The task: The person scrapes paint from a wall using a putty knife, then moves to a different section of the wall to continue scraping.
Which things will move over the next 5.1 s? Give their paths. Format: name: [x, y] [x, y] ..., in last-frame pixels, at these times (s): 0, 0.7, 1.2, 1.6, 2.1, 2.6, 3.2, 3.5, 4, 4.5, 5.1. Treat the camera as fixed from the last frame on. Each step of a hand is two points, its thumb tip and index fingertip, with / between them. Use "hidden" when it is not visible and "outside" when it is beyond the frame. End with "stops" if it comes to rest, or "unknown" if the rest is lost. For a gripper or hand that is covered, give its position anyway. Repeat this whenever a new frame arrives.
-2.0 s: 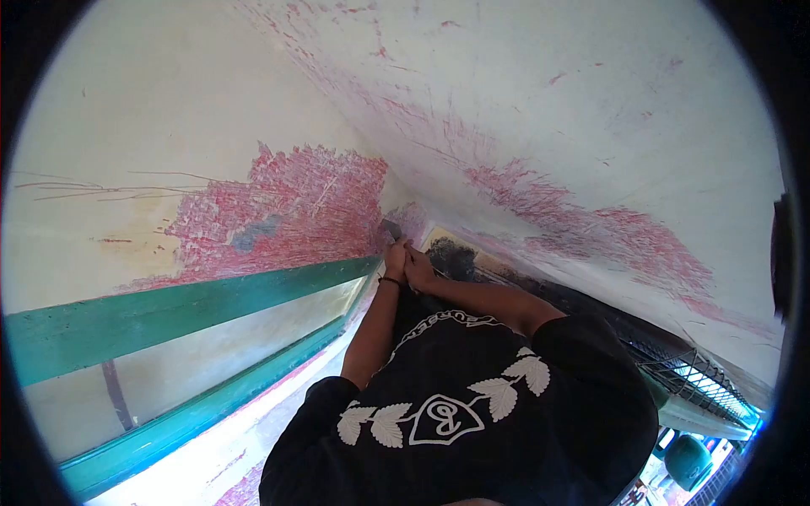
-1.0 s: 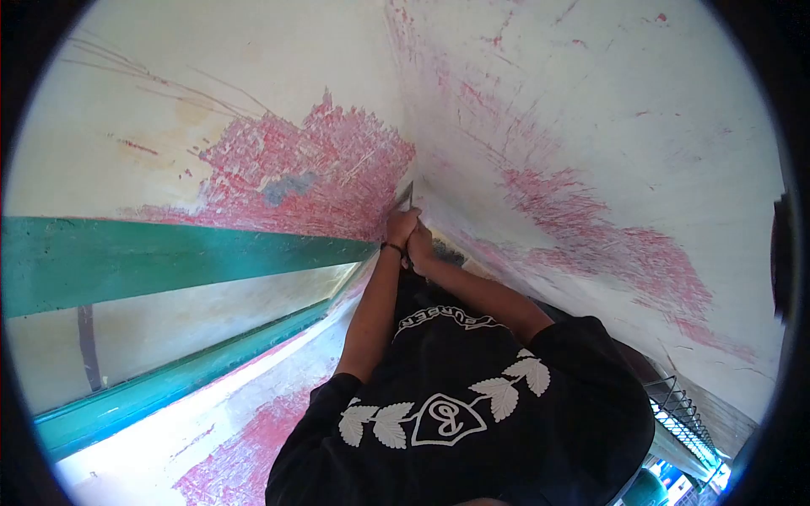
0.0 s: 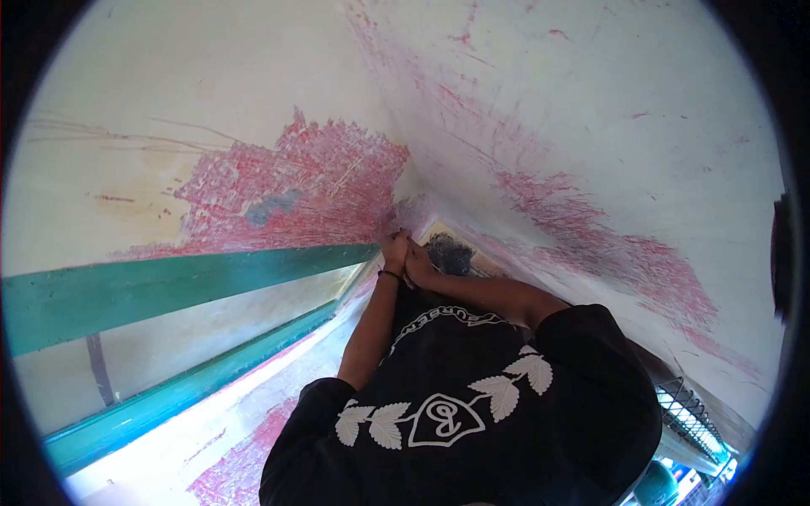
putty knife with red and black handle: [395, 225] [393, 230] [389, 217] [390, 218] [402, 200] [408, 208] [420, 221] [394, 213] [391, 200] stops
left hand: [408, 232]/[406, 233] [403, 229]/[403, 236] [401, 224]/[398, 233] [403, 225]/[398, 231] [407, 215]/[401, 215] [406, 218]/[409, 223] [414, 209]/[428, 208] [392, 201]/[406, 199] [397, 200]/[405, 201] [401, 199]/[405, 203] [398, 197]/[414, 200]
right hand: [406, 240]/[399, 244] [408, 241]/[396, 240] [403, 237]/[389, 243] [405, 237]/[393, 244] [411, 224]/[396, 234] [411, 232]/[400, 239] [441, 245]/[446, 233] [407, 222]/[408, 232] [420, 209]/[425, 221] [418, 212]/[426, 220] [424, 236]/[420, 207]

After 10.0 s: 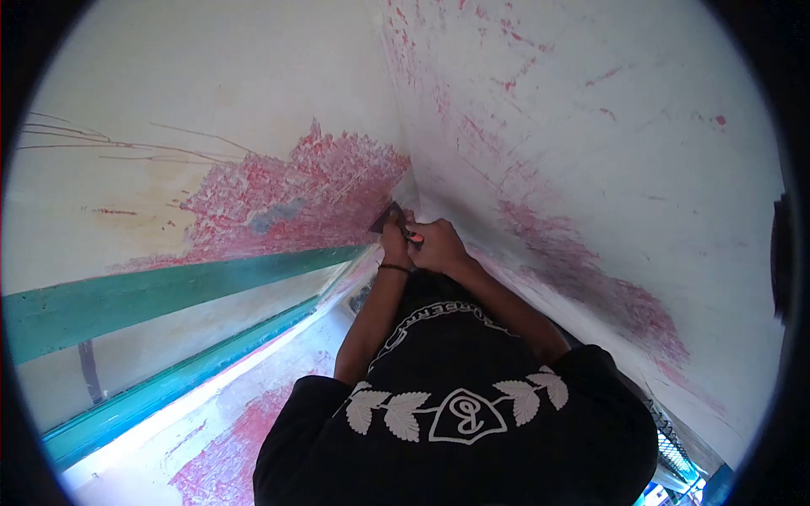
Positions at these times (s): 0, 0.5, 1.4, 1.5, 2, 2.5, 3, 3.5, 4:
left hand: [390, 210]/[404, 211] [393, 207]/[402, 210] [397, 204]/[411, 205] [395, 203]/[410, 203] [398, 205]/[412, 207] [401, 196]/[411, 199] [401, 198]/[410, 200] [401, 198]/[408, 201] [407, 200]/[412, 204]
right hand: [412, 246]/[408, 228] [411, 240]/[408, 224] [420, 244]/[419, 225] [418, 245]/[416, 225] [424, 253]/[422, 233] [420, 241]/[419, 222] [420, 238]/[416, 216] [417, 237]/[412, 208] [416, 232]/[410, 201]

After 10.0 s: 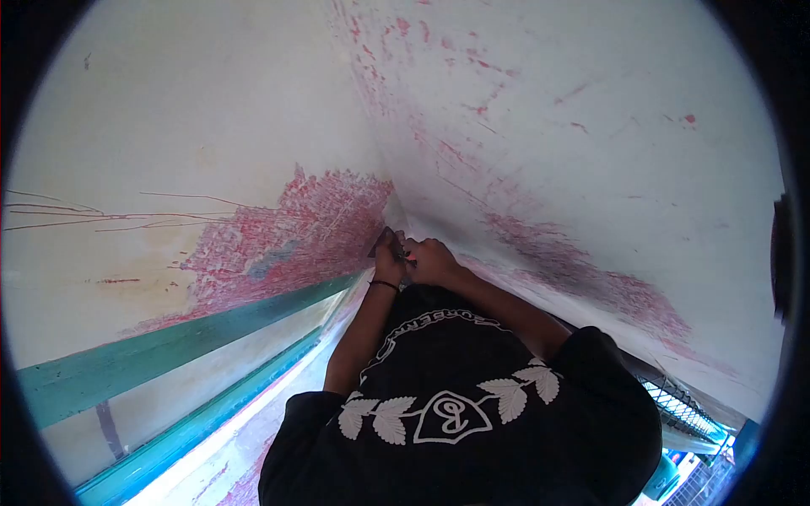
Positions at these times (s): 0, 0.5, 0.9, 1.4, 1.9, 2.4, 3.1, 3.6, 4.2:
right hand: [409, 266]/[404, 243] [415, 262]/[414, 246] [414, 262]/[414, 246] [409, 260]/[404, 228] [407, 256]/[403, 226] [407, 261]/[403, 230] [411, 258]/[405, 228] stops

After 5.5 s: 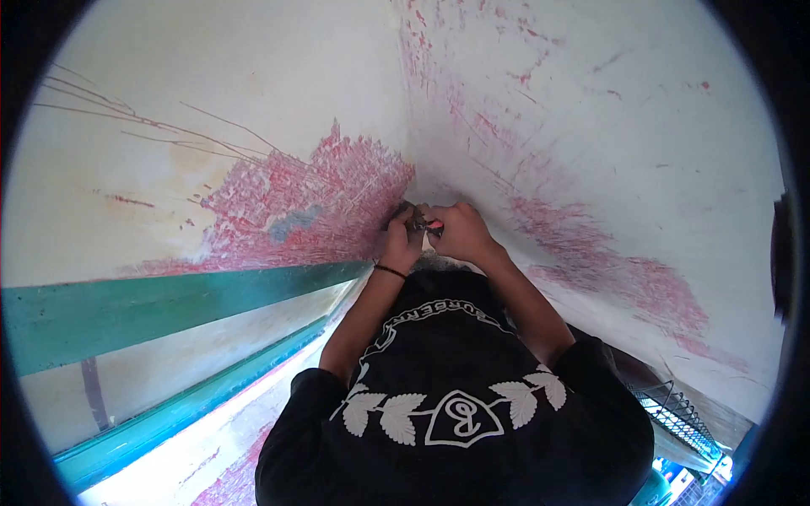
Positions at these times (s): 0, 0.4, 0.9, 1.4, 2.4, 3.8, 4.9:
right hand: [434, 230]/[422, 206] [433, 233]/[425, 204] [442, 233]/[439, 212] [437, 233]/[428, 210] [440, 229]/[429, 203] [434, 231]/[428, 206] [436, 236]/[434, 220]

